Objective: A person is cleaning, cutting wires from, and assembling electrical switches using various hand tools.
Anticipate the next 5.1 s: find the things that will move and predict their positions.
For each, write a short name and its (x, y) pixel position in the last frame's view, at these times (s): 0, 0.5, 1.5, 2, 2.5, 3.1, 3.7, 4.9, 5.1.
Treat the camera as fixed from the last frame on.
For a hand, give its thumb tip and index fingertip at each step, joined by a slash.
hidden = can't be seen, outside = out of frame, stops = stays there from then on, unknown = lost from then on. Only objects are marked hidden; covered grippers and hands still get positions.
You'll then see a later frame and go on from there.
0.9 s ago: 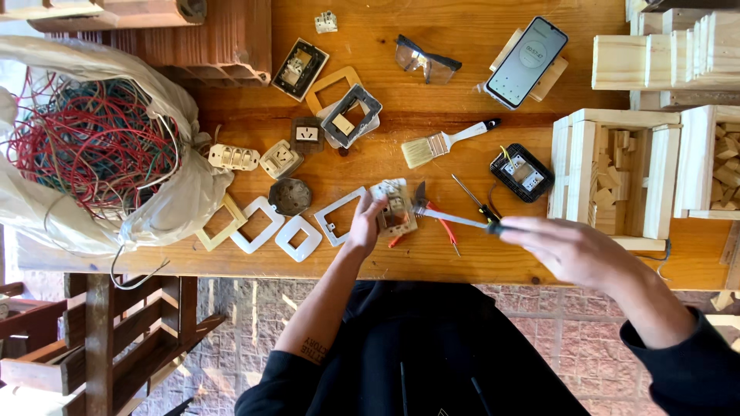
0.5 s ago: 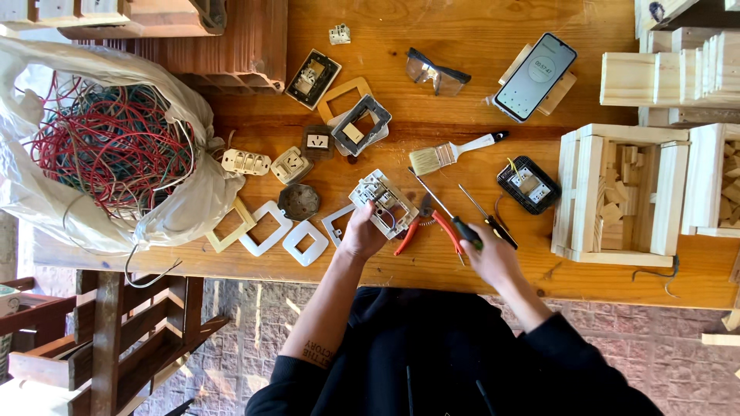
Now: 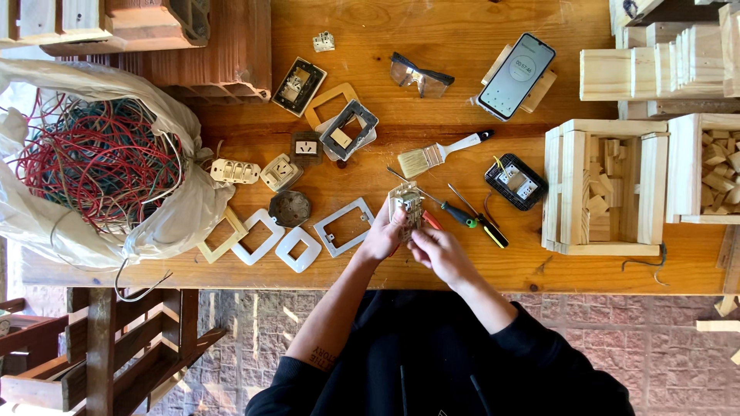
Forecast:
white electrical switch assembly: (406, 208) (411, 206) (420, 209) (428, 218) (430, 232) (407, 218) (407, 229) (419, 239) (423, 240)
green and black screwdriver: (436, 201) (436, 201) (436, 201) (436, 201) (436, 201) (436, 201) (436, 199) (511, 303) (503, 305)
left hand: (406, 207)/(411, 185) (405, 210)/(419, 183) (410, 213)/(423, 183) (419, 220)/(432, 184) (426, 231)/(441, 211) (400, 209)/(409, 194) (390, 213)/(405, 205) (403, 227)/(414, 210) (407, 229)/(418, 214)
right hand: (415, 228)/(411, 250) (422, 236)/(432, 253) (437, 227)/(453, 243) (430, 254)/(441, 275) (448, 257)/(461, 274) (454, 242)/(457, 246) (461, 227)/(471, 207) (561, 378)/(587, 330) (545, 373)/(583, 335)

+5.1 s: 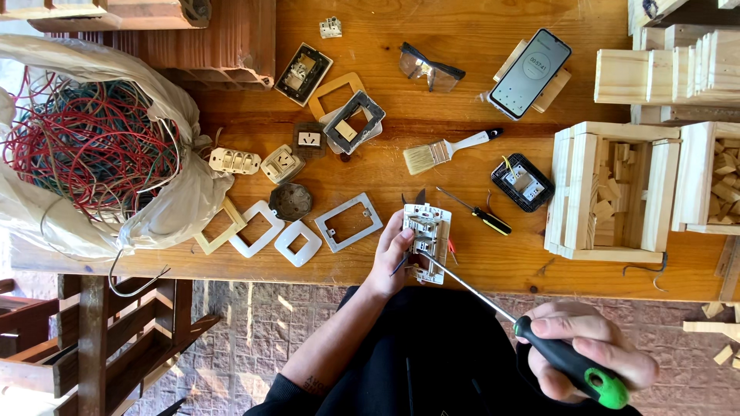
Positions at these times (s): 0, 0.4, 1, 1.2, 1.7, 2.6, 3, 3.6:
white electrical switch assembly: (427, 243) (434, 247) (441, 258) (439, 257) (439, 256) (436, 253) (428, 247) (420, 214)
green and black screwdriver: (518, 325) (516, 336) (526, 317) (528, 321) (545, 329) (554, 334) (551, 333) (465, 239)
left hand: (411, 231)/(422, 215) (420, 235)/(429, 218) (430, 242)/(439, 232) (430, 242)/(439, 230) (428, 246)/(434, 225) (427, 240)/(430, 221) (419, 227)/(423, 227) (418, 208)/(413, 196)
right hand: (553, 390)/(594, 354) (549, 402)/(578, 371) (551, 337)/(558, 343) (548, 353)/(562, 356) (598, 385)/(605, 357) (574, 369)/(583, 370) (555, 362)/(571, 365) (468, 259)/(464, 252)

